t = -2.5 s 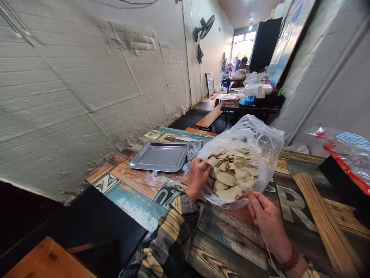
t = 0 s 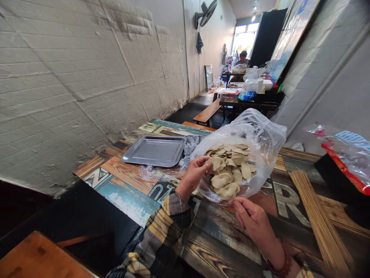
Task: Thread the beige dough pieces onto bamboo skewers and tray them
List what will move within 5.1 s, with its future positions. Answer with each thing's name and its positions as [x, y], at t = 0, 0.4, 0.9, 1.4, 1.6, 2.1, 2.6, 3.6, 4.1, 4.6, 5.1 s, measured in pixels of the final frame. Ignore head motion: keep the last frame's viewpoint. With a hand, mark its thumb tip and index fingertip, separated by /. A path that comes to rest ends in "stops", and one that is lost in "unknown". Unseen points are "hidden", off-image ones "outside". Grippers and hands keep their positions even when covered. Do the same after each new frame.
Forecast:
left hand: [215, 164]/[215, 161] [215, 166]/[216, 160] [214, 166]/[215, 159] [214, 167]/[214, 162] [215, 168]/[215, 164] [217, 170]/[218, 166] [216, 168]/[216, 164] [215, 166]/[213, 166] [215, 167]/[213, 170] [217, 168]/[215, 174] [218, 167]/[218, 171]

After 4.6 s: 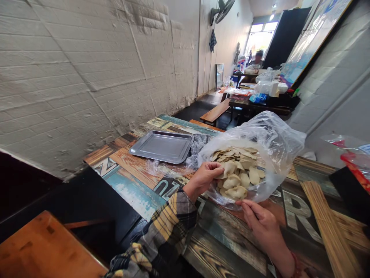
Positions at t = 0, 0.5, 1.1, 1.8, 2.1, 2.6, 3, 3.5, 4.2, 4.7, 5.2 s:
left hand: [227, 169]/[223, 175] [227, 168]/[227, 172] [226, 170]/[224, 175] [227, 165]/[229, 166] [234, 175]/[232, 172] [232, 175]/[229, 172] [231, 168]/[236, 170] [229, 165]/[236, 166] [223, 159]/[227, 161] [229, 163]/[231, 164] [232, 166]/[234, 165]

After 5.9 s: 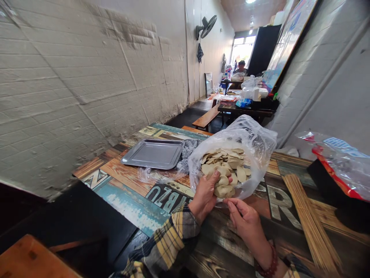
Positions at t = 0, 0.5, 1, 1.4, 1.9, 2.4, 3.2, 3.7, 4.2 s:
bamboo skewer with dough slices: [224, 192] [226, 193] [233, 188] [239, 184] [239, 183] [240, 182] [235, 185] [233, 187] [223, 196]
beige dough slice: [221, 172] [222, 174] [229, 169] [233, 165] [234, 165] [236, 164] [232, 167] [229, 168] [215, 176]
beige dough slice: hidden hidden hidden [214, 168] [214, 168] [214, 168] [212, 168] [212, 168] [199, 165]
left hand: [222, 171]/[224, 170] [224, 172]/[226, 172] [207, 163]/[212, 163] [206, 162]/[208, 162] [213, 177]/[213, 178] [217, 198]/[216, 190] [208, 171]/[209, 169] [205, 182]/[212, 174] [199, 166]/[197, 164]

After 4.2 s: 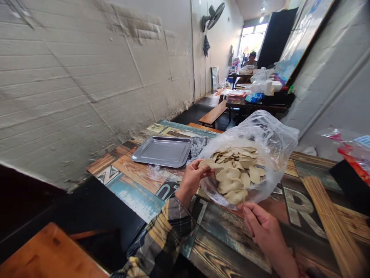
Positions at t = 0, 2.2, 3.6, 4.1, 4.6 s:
bamboo skewer with dough slices: [236, 198] [229, 201] [229, 201] hidden hidden
beige dough slice: [227, 176] [223, 181] [222, 182] hidden hidden
left hand: [210, 165]/[208, 162] [213, 166]/[214, 164] [212, 168]/[211, 168] stops
right hand: [242, 208]/[237, 211] [236, 210]/[232, 214] [236, 212]/[232, 215] unknown

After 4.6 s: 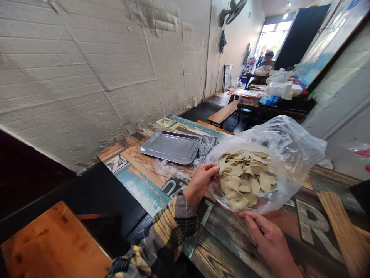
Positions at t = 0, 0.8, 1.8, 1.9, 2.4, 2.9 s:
left hand: [222, 168]/[221, 170] [224, 171]/[222, 173] [225, 171]/[225, 176] [226, 172]/[225, 176] [227, 172]/[227, 174] [230, 175]/[231, 174]

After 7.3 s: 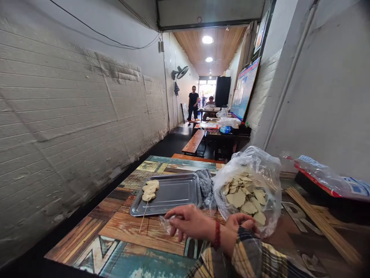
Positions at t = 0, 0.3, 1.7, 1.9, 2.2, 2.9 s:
bare bamboo skewer: hidden hidden hidden [336, 231] [346, 259] [307, 267]
left hand: [253, 223]/[255, 224] [245, 212]/[246, 218] [332, 259]/[332, 263] [338, 264]/[339, 271] [350, 274]/outside [318, 254]/[310, 265]
right hand: [170, 222]/[162, 222] [232, 206]/[224, 206] [349, 250]/[351, 261] [356, 263]/outside outside [305, 221]/[291, 216]

